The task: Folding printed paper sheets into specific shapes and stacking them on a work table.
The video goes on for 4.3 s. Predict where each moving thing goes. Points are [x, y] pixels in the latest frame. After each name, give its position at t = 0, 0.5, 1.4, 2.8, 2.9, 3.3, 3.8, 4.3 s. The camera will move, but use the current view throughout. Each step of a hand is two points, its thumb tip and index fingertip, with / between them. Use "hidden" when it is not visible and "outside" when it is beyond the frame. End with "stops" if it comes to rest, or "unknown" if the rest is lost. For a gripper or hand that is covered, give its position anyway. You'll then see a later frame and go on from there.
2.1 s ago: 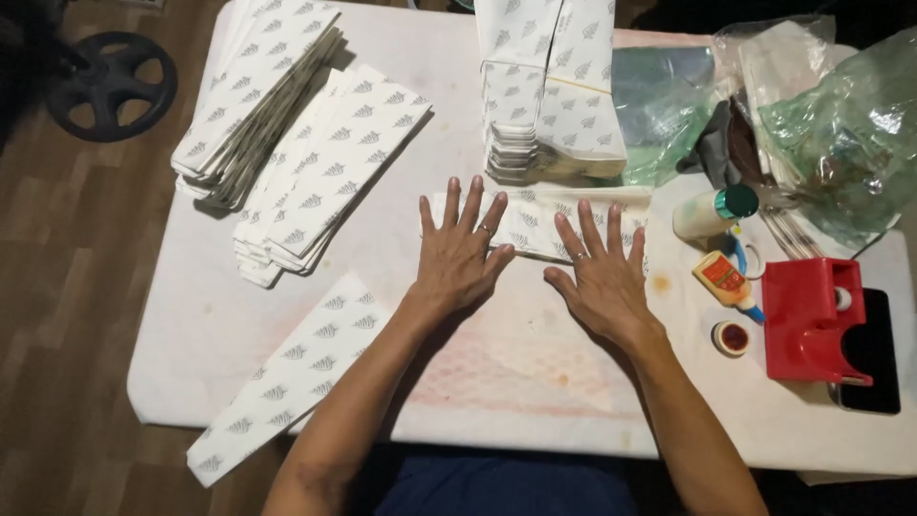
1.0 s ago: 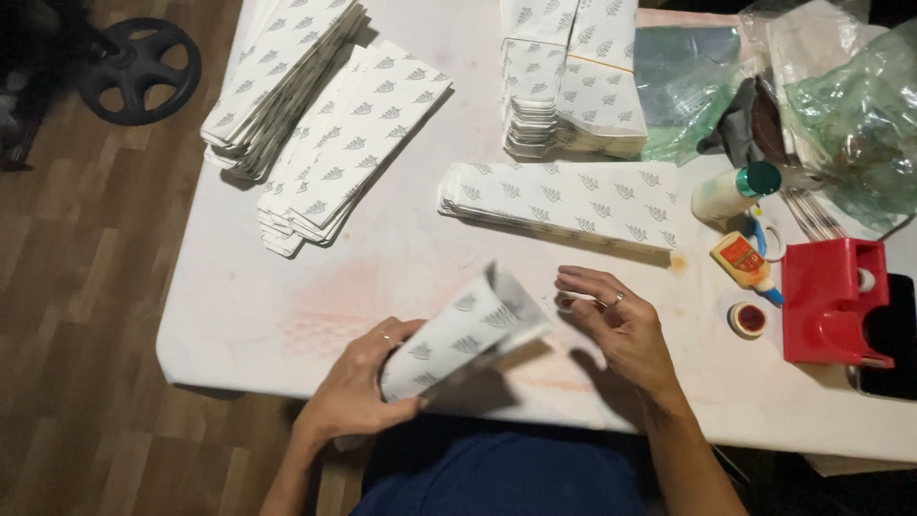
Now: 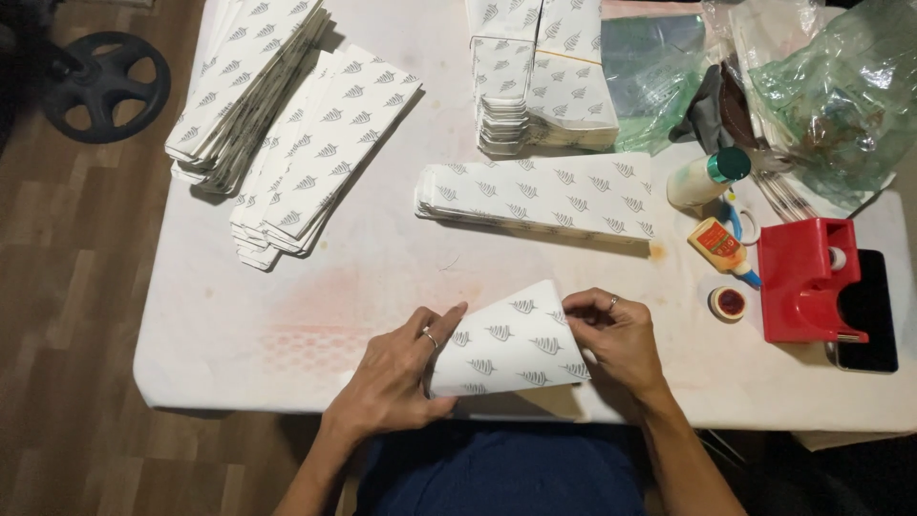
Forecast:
thin bunch of leaf-printed paper sleeves: [497, 348] [479, 346] [490, 359] [557, 300] [552, 291] [551, 294] [550, 290] [517, 293]
left hand: [454, 397]/[463, 304] [431, 399]/[437, 314] [445, 416]/[456, 324] [380, 389]/[372, 307] [389, 369]/[377, 290] [489, 346]/[523, 256] [487, 324]/[523, 257] [521, 315]/[526, 265]
right hand: [560, 320]/[560, 308] [596, 324]/[606, 293] [575, 333]/[574, 318] [645, 290]/[652, 278] [658, 282]/[655, 275] [568, 349]/[562, 266] [586, 336]/[557, 258] [530, 313]/[528, 268]

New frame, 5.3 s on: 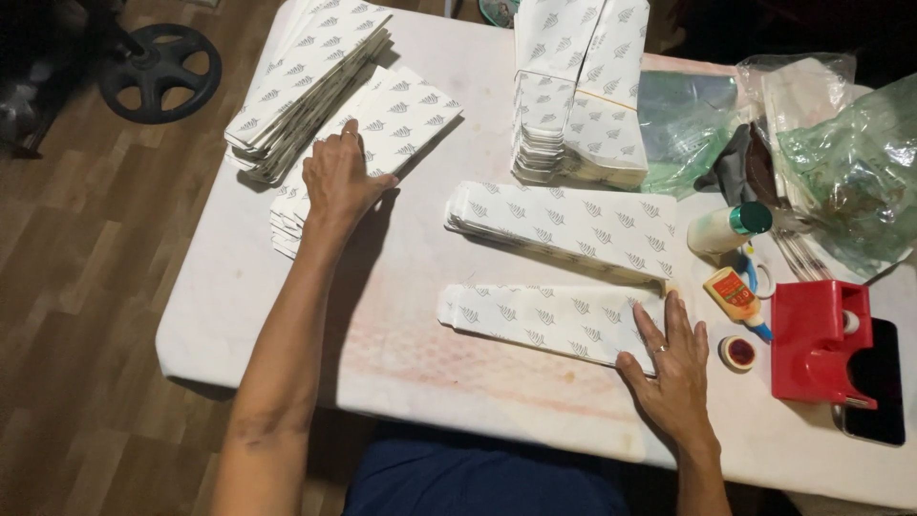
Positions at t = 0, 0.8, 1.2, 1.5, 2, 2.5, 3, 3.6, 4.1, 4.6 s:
bunch of leaf-printed paper sleeves: [380, 143] [529, 354] [531, 364] [411, 353] [454, 371] [505, 389] [330, 365] [499, 393] [330, 371] [489, 401]
left hand: [398, 183]/[348, 124] [465, 392]/[476, 318] [468, 405]/[480, 333] [353, 404]/[360, 335] [395, 420]/[404, 343] [445, 430]/[457, 354] [265, 427]/[270, 358] [439, 433]/[452, 354] [270, 427]/[277, 368] [428, 441]/[442, 363]
right hand: [621, 354]/[637, 306] [597, 332]/[604, 314] [603, 346]/[606, 329] [651, 340]/[662, 320] [622, 344]/[621, 336] [597, 368]/[594, 348] [691, 333]/[685, 325] [584, 371]/[578, 354] [678, 334]/[679, 319] [566, 378]/[566, 366]

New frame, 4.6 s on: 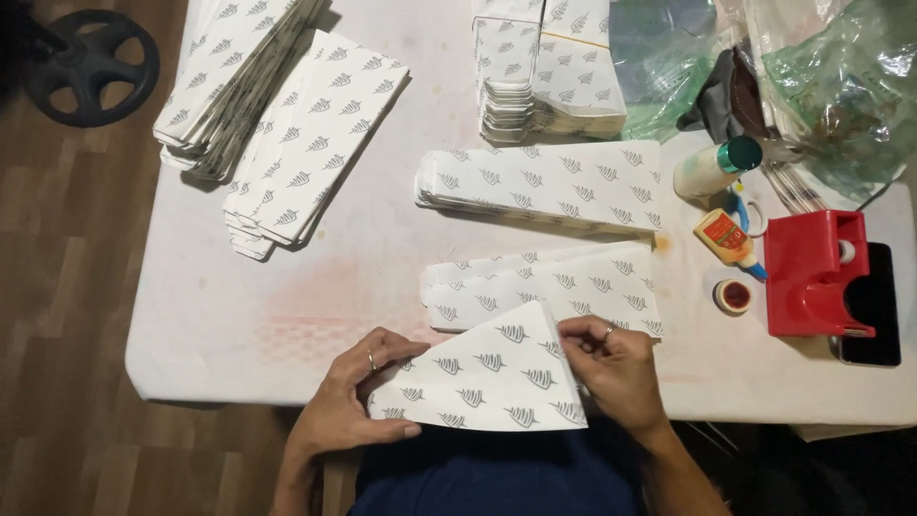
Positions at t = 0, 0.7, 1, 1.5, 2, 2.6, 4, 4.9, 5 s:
bunch of leaf-printed paper sleeves: [480, 378] [314, 373] [467, 385] [404, 365] [438, 372] [432, 367] [365, 359] [485, 378] [476, 376]
left hand: [421, 430]/[426, 348] [259, 439]/[255, 368] [409, 430]/[411, 353] [350, 417]/[348, 349] [383, 424]/[381, 347] [383, 419]/[383, 349] [318, 418]/[314, 351] [425, 426]/[426, 343] [420, 424]/[421, 341]
right hand: [557, 344]/[556, 331] [676, 280]/[675, 265] [542, 352]/[538, 335] [629, 306]/[637, 284] [559, 338]/[560, 319] [611, 313]/[613, 302] [688, 279]/[691, 266] [566, 340]/[562, 322] [581, 335]/[576, 318]

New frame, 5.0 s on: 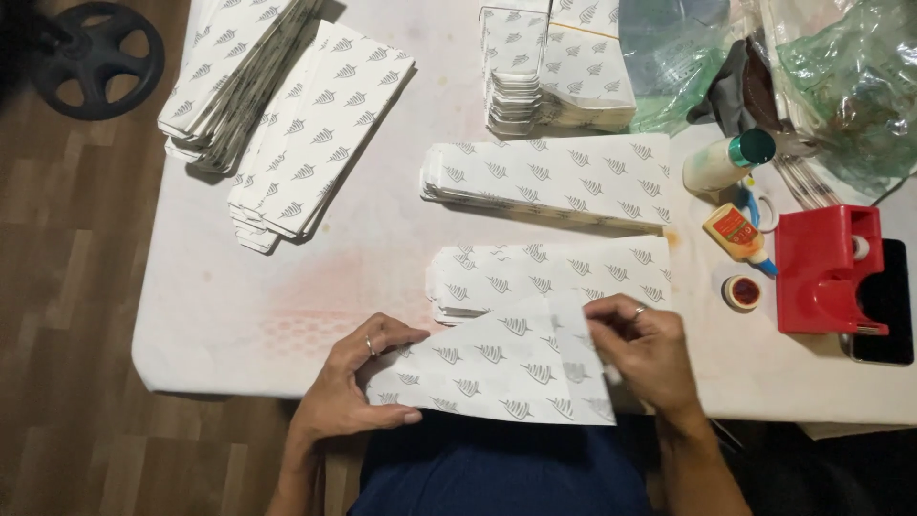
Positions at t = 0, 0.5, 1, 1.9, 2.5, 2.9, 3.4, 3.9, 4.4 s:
bunch of leaf-printed paper sleeves: [480, 370] [325, 339] [529, 327] [550, 284] [551, 286] [551, 286] [551, 286] [541, 287] [547, 283]
left hand: [423, 417]/[424, 334] [271, 409]/[268, 336] [476, 379]/[476, 291] [501, 328]/[537, 239] [529, 301]/[516, 245] [516, 301]/[510, 249] [508, 315]/[512, 261] [493, 315]/[493, 313] [506, 320]/[507, 307]
right hand: [586, 329]/[581, 312] [686, 280]/[685, 266] [593, 312]/[598, 299] [582, 338]/[552, 251] [545, 313]/[541, 255] [537, 306]/[532, 255] [588, 312]/[597, 259] [584, 322]/[584, 316] [569, 304]/[580, 312]

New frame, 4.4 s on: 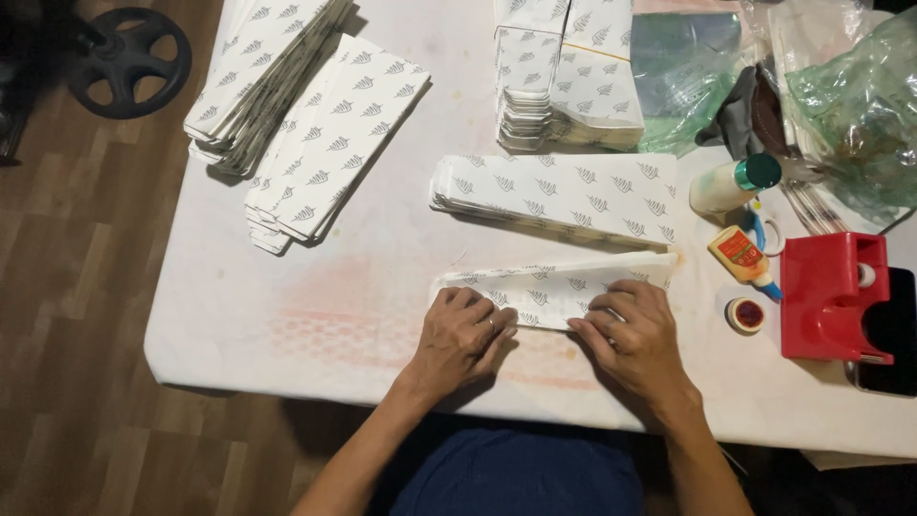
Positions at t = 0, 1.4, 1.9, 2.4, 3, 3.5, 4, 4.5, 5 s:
bunch of leaf-printed paper sleeves: hidden hidden [333, 133] [333, 133] [340, 122] [386, 238] [510, 350] [533, 364] [437, 359]
left hand: [511, 329]/[513, 317] [481, 302]/[446, 257] [414, 217]/[363, 179] [351, 164]/[293, 112] [350, 179]/[292, 121] [355, 280]/[351, 252] [455, 402]/[464, 348] [463, 420]/[472, 332] [374, 416]/[379, 337]
right hand: [575, 317]/[585, 325] [568, 326]/[608, 258] [637, 337]/[686, 266] [654, 322]/[677, 281] [665, 316]/[678, 286] [670, 282]/[676, 267] [578, 319]/[582, 297] [605, 337]/[599, 322] [650, 306]/[656, 293]

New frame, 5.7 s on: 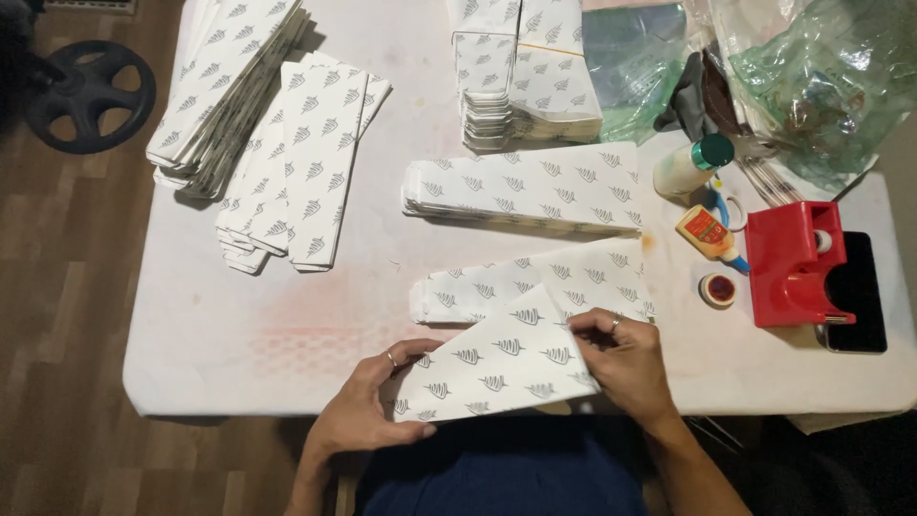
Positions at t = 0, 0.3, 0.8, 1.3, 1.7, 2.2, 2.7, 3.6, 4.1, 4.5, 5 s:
bunch of leaf-printed paper sleeves: [494, 364] [479, 367] [354, 372] [487, 376] [461, 378] [397, 375] [483, 375] [481, 376] [379, 371] [389, 367] [484, 375]
left hand: [433, 429]/[440, 349] [423, 428]/[429, 353] [310, 448]/[295, 370] [430, 434]/[439, 358] [405, 436]/[415, 360] [347, 445]/[339, 365] [428, 432]/[433, 354] [423, 432]/[429, 357] [331, 435]/[326, 364] [333, 438]/[324, 362] [424, 433]/[427, 356]
right hand: [565, 337]/[563, 325] [577, 337]/[581, 312] [653, 274]/[651, 268] [555, 349]/[555, 324] [581, 329]/[583, 305] [636, 285]/[637, 279] [569, 340]/[564, 321] [558, 345]/[556, 332] [640, 301]/[648, 280] [616, 297]/[614, 292] [566, 335]/[560, 317]

